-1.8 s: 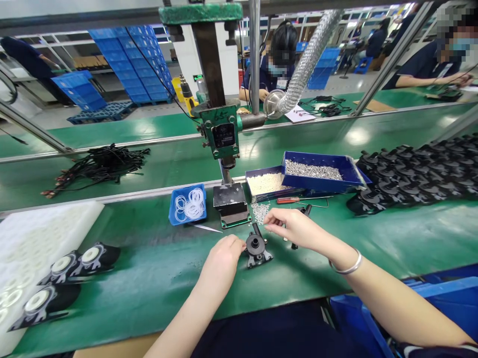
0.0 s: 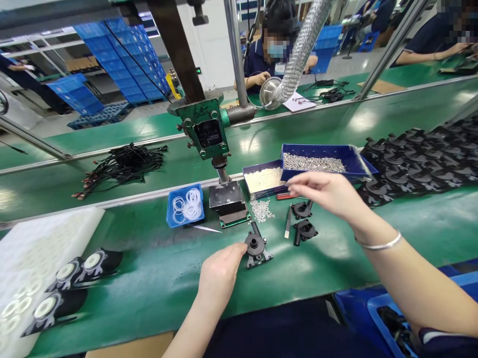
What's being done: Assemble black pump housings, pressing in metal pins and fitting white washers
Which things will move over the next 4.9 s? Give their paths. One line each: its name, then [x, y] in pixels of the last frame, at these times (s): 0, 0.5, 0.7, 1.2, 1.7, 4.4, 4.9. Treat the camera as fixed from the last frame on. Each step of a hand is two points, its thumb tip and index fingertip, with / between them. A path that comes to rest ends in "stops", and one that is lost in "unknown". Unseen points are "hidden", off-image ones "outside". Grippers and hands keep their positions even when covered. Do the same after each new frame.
small silver screws: [285, 184] [265, 252] [264, 255] hidden hidden hidden hidden
left hand: [238, 253]/[247, 248] [247, 229]/[253, 226] [249, 231]/[252, 229] [252, 233]/[254, 234] [242, 247]/[246, 236] [273, 180]/[269, 177] [273, 178]/[274, 176]
right hand: [294, 189]/[289, 185] [269, 252]/[264, 255] [268, 254]/[263, 259] [264, 259]/[259, 262] [261, 261]/[255, 265] unknown

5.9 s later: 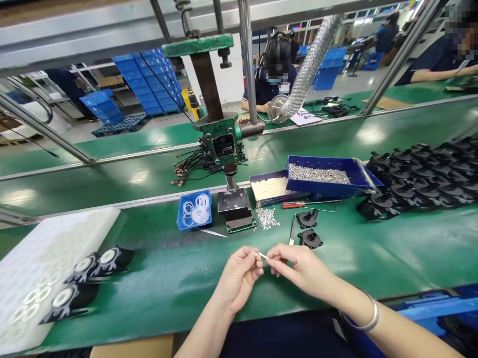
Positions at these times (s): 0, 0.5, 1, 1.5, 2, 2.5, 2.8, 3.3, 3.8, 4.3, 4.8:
black pump cover with spout: [310, 239] [310, 239] [310, 239] [310, 239] [283, 274] [243, 250] [243, 250] [246, 251] [260, 262] [275, 265] [268, 241]
black pump body with white impeller: [113, 260] [113, 260] [113, 260] [113, 260] [113, 260] [113, 260] [113, 260] [113, 260] [113, 260] [117, 264] [224, 262]
small metal pin: [264, 257] [273, 249] [266, 254] [284, 266] [303, 276] [259, 255] [253, 253] [253, 251] [251, 280] [263, 283] [253, 254]
small white washer: [255, 253] [254, 253] [258, 256] [280, 267] [300, 276] [257, 254] [249, 252] [249, 249] hidden hidden hidden
left hand: [256, 253]/[255, 253] [255, 254]/[254, 255] [259, 257]/[258, 258] [277, 274]/[275, 267] [296, 286]/[288, 246] [230, 246]/[237, 233] [233, 247]/[239, 234] [238, 256]/[241, 237] [245, 272]/[256, 262] [116, 273]/[127, 244] [232, 278]/[225, 238]
right hand: [269, 261]/[269, 266] [272, 254]/[269, 254] [265, 256]/[263, 260] [289, 261]/[288, 267] [304, 272]/[301, 277] [264, 255]/[263, 262] [257, 257]/[256, 265] [258, 259]/[255, 261] [262, 254]/[251, 246] [273, 258]/[263, 260] [260, 239]/[261, 237]

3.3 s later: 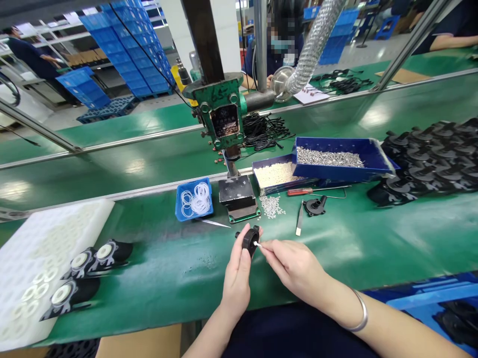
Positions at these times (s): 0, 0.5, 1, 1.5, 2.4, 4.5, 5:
black pump cover with spout: [250, 242] [258, 256] [274, 258] [266, 233] [251, 245] [234, 177] [235, 177]
black pump body with white impeller: [111, 254] [111, 254] [112, 261] [227, 255] [248, 256] [235, 188] [236, 188]
press lever with red knob: [261, 40] [261, 40] [261, 40] [261, 40] [261, 40] hidden [289, 113]
small metal pin: [259, 245] [258, 274] [270, 276] [259, 247] hidden hidden hidden
left hand: [243, 250]/[246, 229] [251, 267]/[263, 256] [112, 269]/[121, 239] [237, 271]/[228, 230] [266, 271]/[241, 236] [246, 192]/[230, 172] [247, 192]/[231, 171]
right hand: [265, 253]/[262, 255] [270, 248]/[256, 238] [281, 250]/[270, 252] [267, 232]/[268, 229] [248, 247]/[254, 238] unknown

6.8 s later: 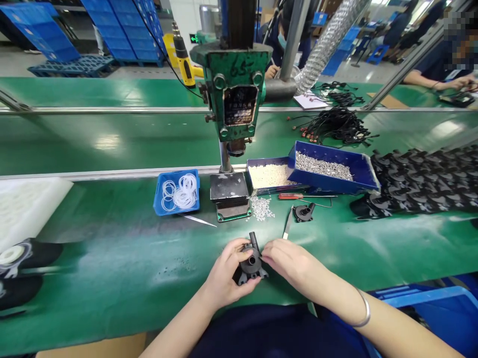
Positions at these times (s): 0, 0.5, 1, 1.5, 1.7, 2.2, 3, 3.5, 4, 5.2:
black pump cover with spout: [251, 260] [250, 261] [245, 262] [237, 268] [247, 261] stops
black pump body with white impeller: [250, 271] [248, 274] [240, 275] [236, 279] [246, 274] [249, 271] [249, 272] [247, 273] [245, 273] [244, 275]
small silver screws: [261, 257] [259, 258] [241, 267] [238, 265] [236, 265] [237, 262] [237, 263] [236, 262] [238, 262] hidden
small silver screws: hidden hidden hidden hidden hidden [313, 163] [245, 240] [260, 234] [249, 276] [252, 279]
left hand: [254, 277]/[253, 254] [256, 280]/[253, 254] [256, 280]/[240, 240] [254, 279]/[230, 237] [257, 281]/[233, 235] [252, 273]/[235, 236] [255, 278]/[235, 237] [256, 281]/[237, 237] [253, 281]/[245, 242] [252, 280]/[252, 254]
right hand: [268, 261]/[262, 261] [271, 267]/[259, 261] [251, 267]/[245, 267] [242, 280]/[232, 268] [314, 169]/[313, 158] [312, 164]/[314, 166] [248, 241]/[248, 242] [268, 239]/[260, 237] [263, 280]/[248, 276] [261, 287]/[253, 285]

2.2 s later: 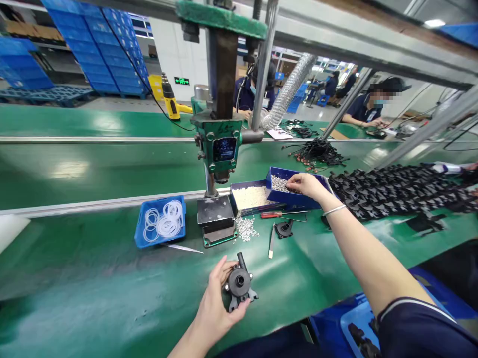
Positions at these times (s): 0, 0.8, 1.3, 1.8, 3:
small silver screws: [287, 185] [234, 262] [247, 253] [241, 300] [244, 303]
left hand: [243, 298]/[224, 259] [247, 302]/[225, 260] [247, 305]/[226, 259] [245, 306]/[234, 264] [244, 305]/[242, 275]
right hand: [286, 186]/[288, 187] [237, 262]/[237, 264] [255, 256]/[248, 255] [254, 302]/[239, 299] [253, 311]/[245, 308]

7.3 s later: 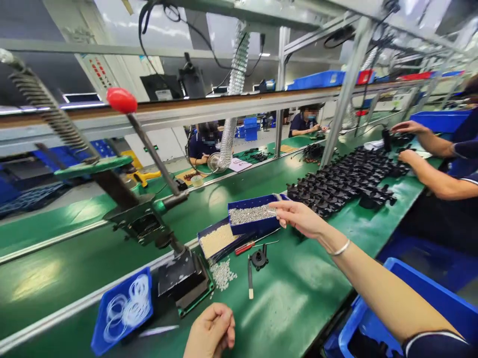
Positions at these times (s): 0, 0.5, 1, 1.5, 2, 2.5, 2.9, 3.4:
black pump cover with spout: [259, 259] [259, 259] [259, 259] [259, 259] [259, 259] [258, 257] [231, 338] [211, 340]
small metal pin: [271, 208] [222, 327] [214, 321] [213, 329] [233, 340] [256, 255] [234, 313] [214, 338]
small white washer: hidden hidden [209, 336] [211, 332] [230, 341] [253, 255] [233, 310] [211, 339]
right hand: [275, 214]/[269, 211] [225, 333]/[225, 334] [215, 321]/[217, 320] [218, 334]/[216, 338] [235, 333]/[240, 339] [255, 265]/[261, 269] [237, 318]/[239, 325] [217, 344]/[216, 348]

